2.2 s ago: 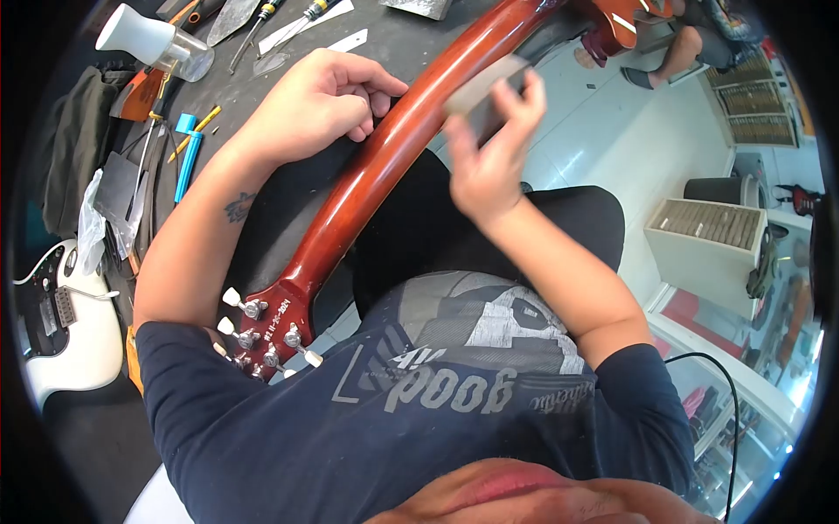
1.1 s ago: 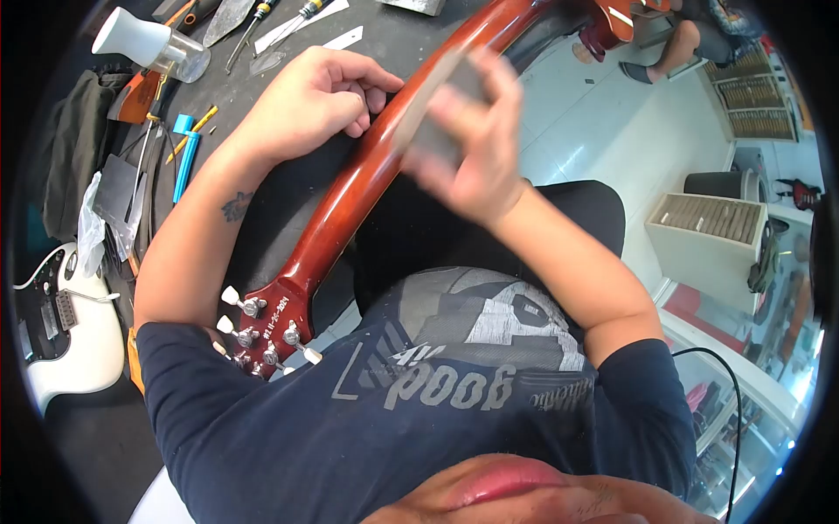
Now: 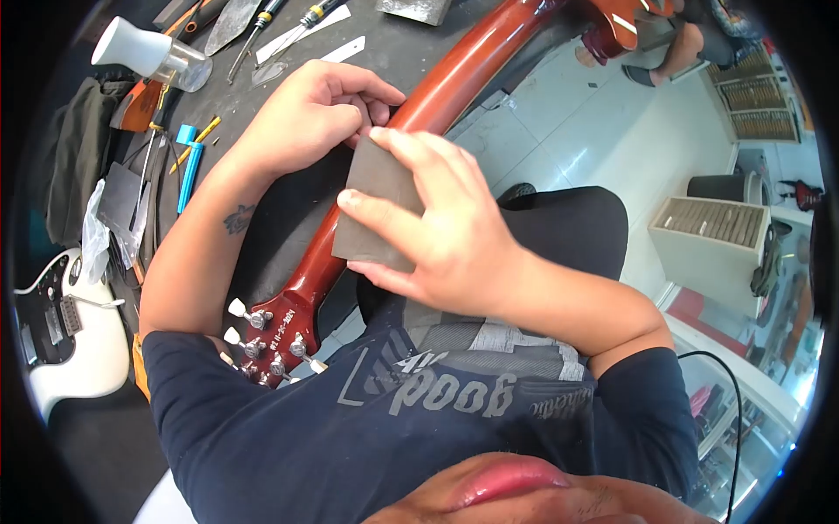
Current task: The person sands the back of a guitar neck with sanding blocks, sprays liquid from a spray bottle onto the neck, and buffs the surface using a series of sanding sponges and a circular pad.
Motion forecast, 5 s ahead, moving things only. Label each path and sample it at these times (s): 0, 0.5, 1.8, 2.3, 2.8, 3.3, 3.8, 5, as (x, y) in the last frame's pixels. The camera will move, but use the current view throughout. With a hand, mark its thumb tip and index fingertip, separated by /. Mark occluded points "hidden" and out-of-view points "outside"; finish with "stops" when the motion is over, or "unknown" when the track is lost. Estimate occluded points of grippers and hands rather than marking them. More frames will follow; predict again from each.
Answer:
grey sanding sponge: (378, 203) (443, 129) (408, 159) (388, 207) (473, 115) (412, 187) (461, 117) (489, 118)
right hand: (369, 261)/(347, 203) (406, 165)/(425, 109) (395, 214)/(392, 153) (370, 265)/(356, 224) (412, 173)/(447, 117) (392, 220)/(411, 176) (421, 159)/(459, 108) (453, 161)/(485, 124)

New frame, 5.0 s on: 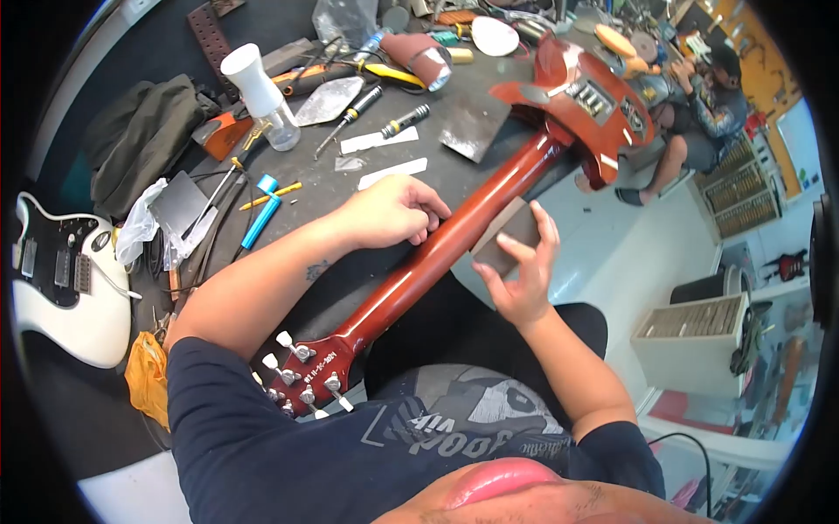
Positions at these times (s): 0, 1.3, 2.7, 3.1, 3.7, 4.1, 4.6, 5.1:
grey sanding sponge: (506, 236) (272, 59) (280, 51) (348, 35) (480, 32) (455, 43) (455, 43) hidden
dark square sanding pad: (472, 127) (472, 127) (472, 127) (472, 127) (472, 127) (472, 127) (416, 129) (394, 22)
right hand: (477, 264)/(504, 239) (248, 73)/(282, 43) (263, 63)/(290, 29) (277, 17)/outside (462, 51)/(499, 24) (492, 144)/(443, 111) (482, 114)/(437, 104) (455, 32)/(479, 6)

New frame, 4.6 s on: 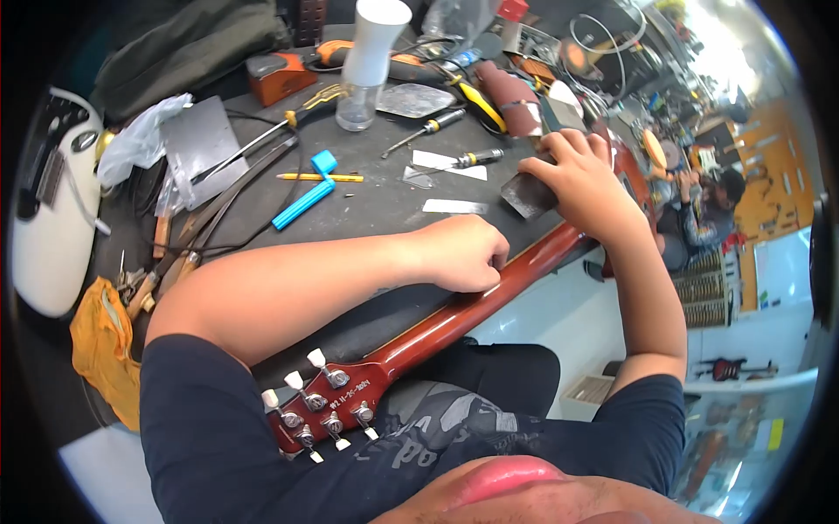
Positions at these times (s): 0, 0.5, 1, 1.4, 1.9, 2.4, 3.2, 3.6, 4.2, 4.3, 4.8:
dark square sanding pad: (530, 193) (535, 73) (547, 98) stops
sanding block with green end marked C: (557, 128) (557, 128) (555, 115) (568, 114) (468, 153) (472, 175) stops
white and clear spray bottle: (370, 63) (370, 63) (370, 63) (370, 63) (370, 63) (424, 194) (497, 393) (563, 336) (545, 342) (555, 338) (661, 196)
right hand: (561, 191)/(531, 165) (548, 93)/(575, 77) (532, 132)/(579, 103) (558, 123)/(602, 88) (446, 174)/(483, 111) (613, 151)/(621, 93) (496, 408)/(500, 372) (557, 325)/(556, 314) (534, 335)/(534, 322) (540, 333)/(540, 317) (681, 175)/(672, 167)

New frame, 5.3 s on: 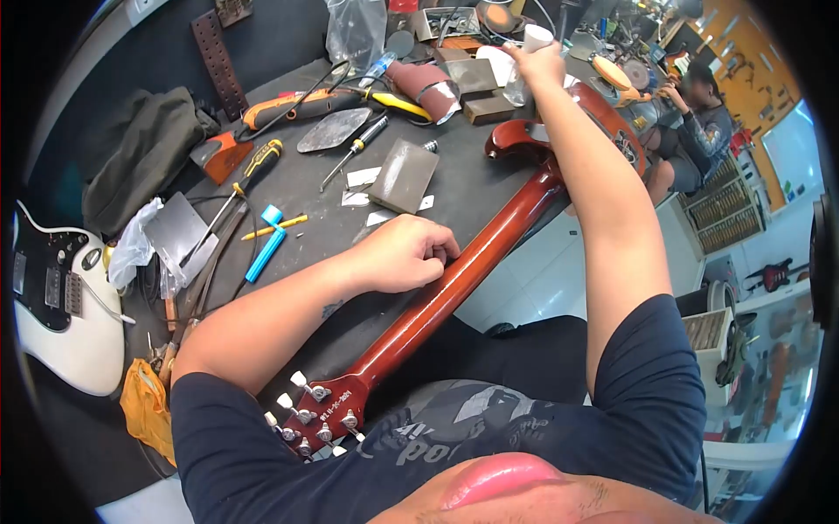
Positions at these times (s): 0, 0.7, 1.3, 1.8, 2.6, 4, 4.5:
sanding block with green end marked C: (404, 176) (400, 180) (457, 314) (500, 265) (511, 259) (507, 259) (511, 250)
white and clear spray bottle: (527, 63) (505, 85) hidden hidden hidden hidden hidden
right hand: (504, 46)/(556, 46) (398, 192)/(399, 152) (457, 333)/(461, 280) (468, 303)/(484, 255) (470, 302)/(510, 259) (470, 304)/(502, 264) (479, 290)/(509, 248)

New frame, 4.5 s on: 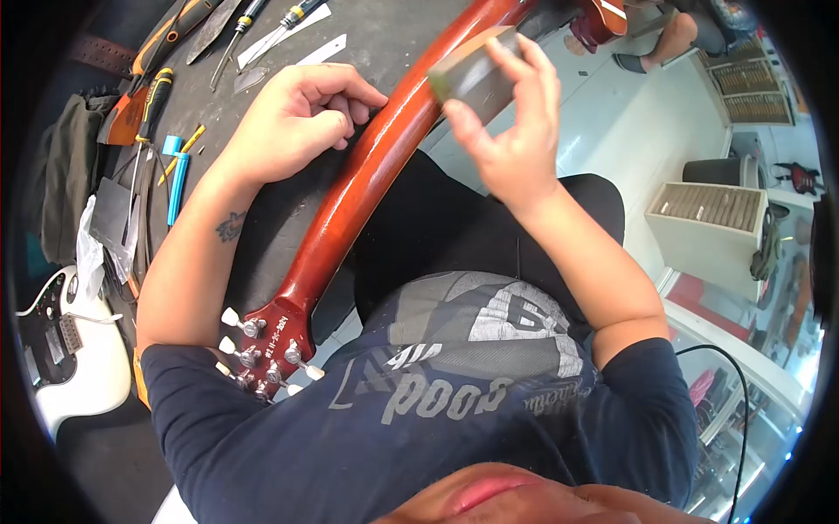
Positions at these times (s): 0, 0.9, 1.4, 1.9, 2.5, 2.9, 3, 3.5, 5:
sanding block with green end marked C: (477, 77) (398, 119) (445, 75) (408, 126) (458, 82) (386, 192) (425, 135) (397, 176) (394, 189)
right hand: (429, 141)/(459, 69) (393, 175)/(399, 95) (414, 136)/(424, 58) (410, 158)/(415, 81) (413, 154)/(440, 77) (388, 213)/(404, 141) (397, 183)/(414, 113) (387, 212)/(408, 126) (388, 213)/(390, 158)

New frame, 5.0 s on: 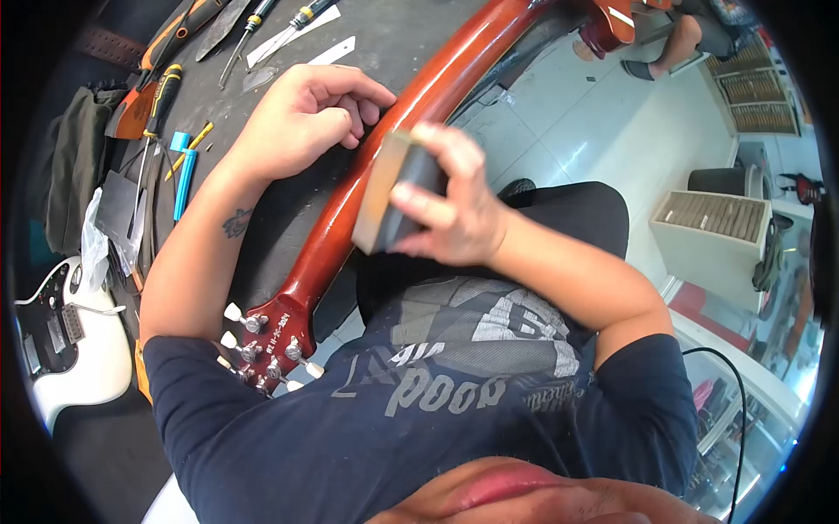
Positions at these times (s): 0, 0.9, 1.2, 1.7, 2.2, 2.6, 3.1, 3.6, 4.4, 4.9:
sanding block with green end marked C: (399, 193) (548, 37) (571, 56) (580, 66) (511, 70) (510, 70) (513, 69) (511, 67) (392, 181) (382, 191)
left hand: (343, 120)/(391, 106) (398, 173)/(427, 109) (406, 224)/(413, 163) (423, 179)/(430, 137) (403, 169)/(421, 136) (405, 146)/(431, 114) (378, 196)/(415, 171) (381, 178)/(410, 143) (338, 77)/(346, 73) (341, 87)/(356, 72)
right hand: (393, 216)/(396, 162) (507, 75)/(586, 21) (546, 94)/(613, 33) (559, 95)/(611, 42) (479, 98)/(536, 46) (482, 96)/(532, 45) (489, 97)/(541, 48) (476, 98)/(527, 44) (400, 200)/(403, 122) (396, 206)/(394, 130)

